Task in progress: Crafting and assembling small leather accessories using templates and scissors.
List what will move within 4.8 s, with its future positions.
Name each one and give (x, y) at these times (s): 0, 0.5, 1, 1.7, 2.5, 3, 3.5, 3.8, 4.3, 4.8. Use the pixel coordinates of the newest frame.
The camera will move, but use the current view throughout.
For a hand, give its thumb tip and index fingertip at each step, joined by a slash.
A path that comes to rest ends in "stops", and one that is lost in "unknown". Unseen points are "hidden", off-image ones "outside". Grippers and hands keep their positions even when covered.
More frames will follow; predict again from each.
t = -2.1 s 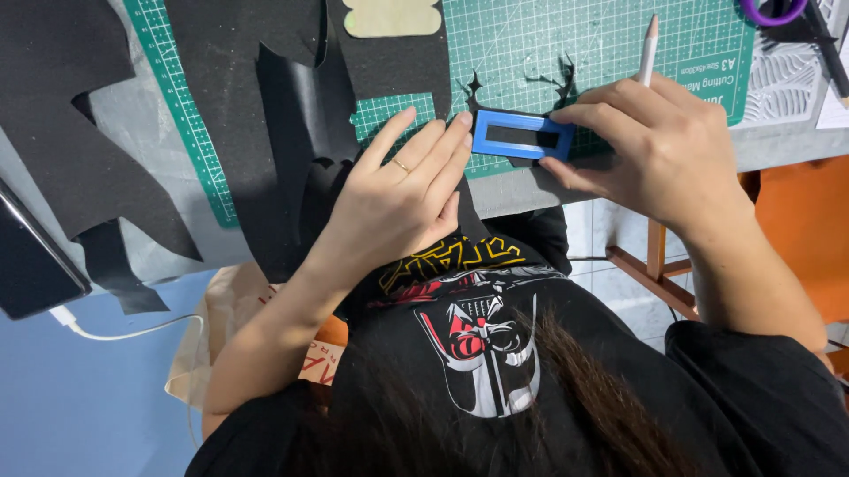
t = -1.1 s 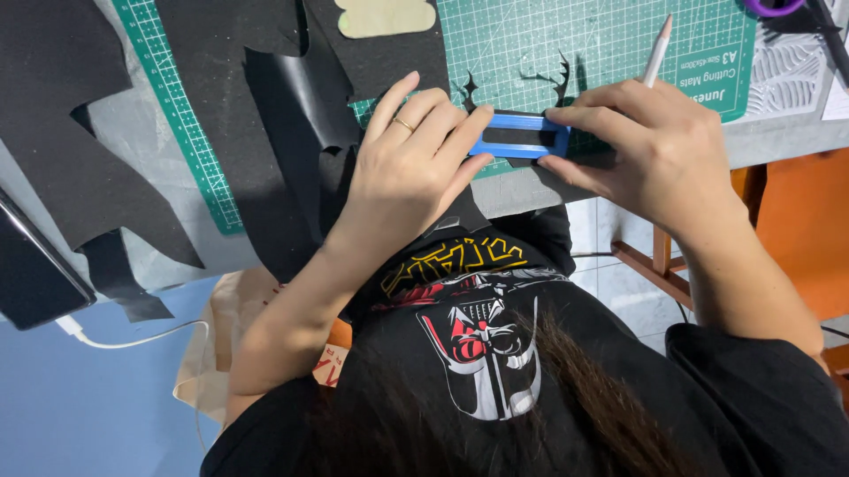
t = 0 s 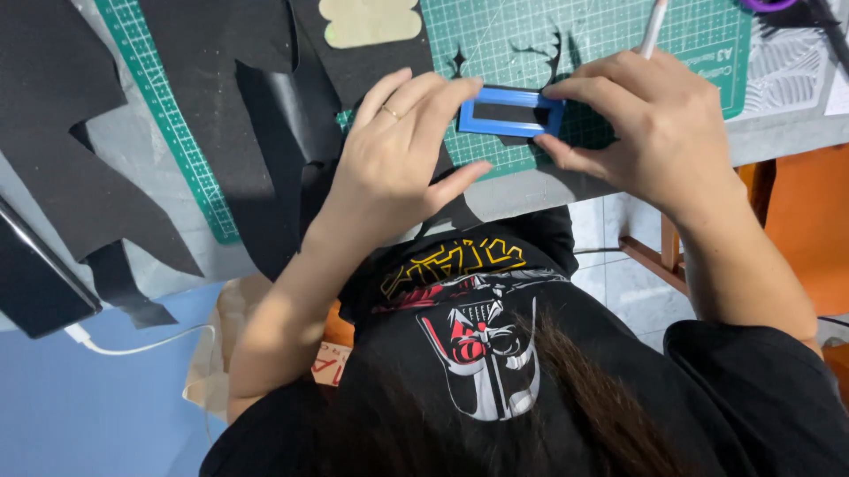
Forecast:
white pencil: (653, 29) (655, 44) (663, 50) (658, 49) (657, 45) (660, 47) (656, 41) stops
left hand: (485, 164)/(473, 86) (479, 164)/(467, 67) (495, 158)/(487, 83) (488, 179)/(506, 142) (489, 186)/(510, 143) stops
right hand: (549, 124)/(556, 87) (552, 136)/(562, 103) (553, 138)/(569, 104) (551, 138)/(565, 105) stops

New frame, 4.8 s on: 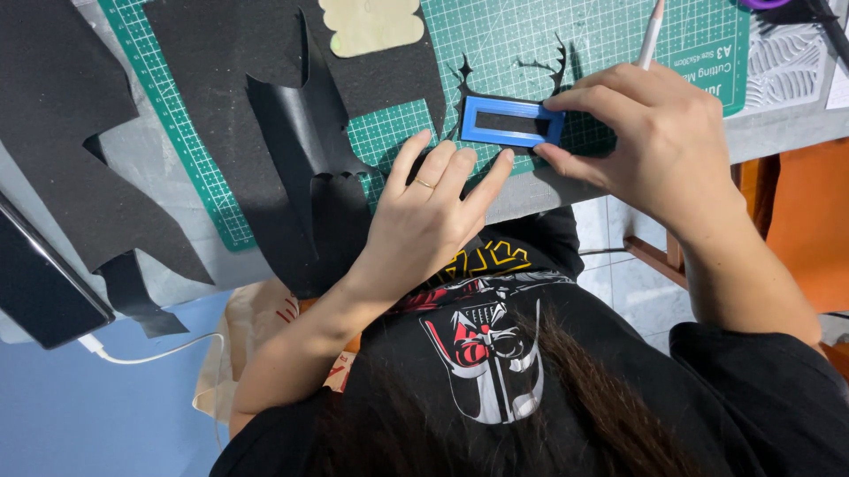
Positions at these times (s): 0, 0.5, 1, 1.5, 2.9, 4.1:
white pencil: (650, 37) (651, 38) (651, 37) (733, 25) (595, 157) (547, 125)
left hand: (484, 192)/(505, 145) (485, 192)/(507, 146) (500, 140)/(497, 97) (503, 142)/(501, 113) stops
right hand: (552, 138)/(559, 102) (554, 138)/(560, 103) (555, 139)/(559, 102) (600, 147)/(627, 52) (557, 136)/(594, 143) (525, 121)/(564, 114)

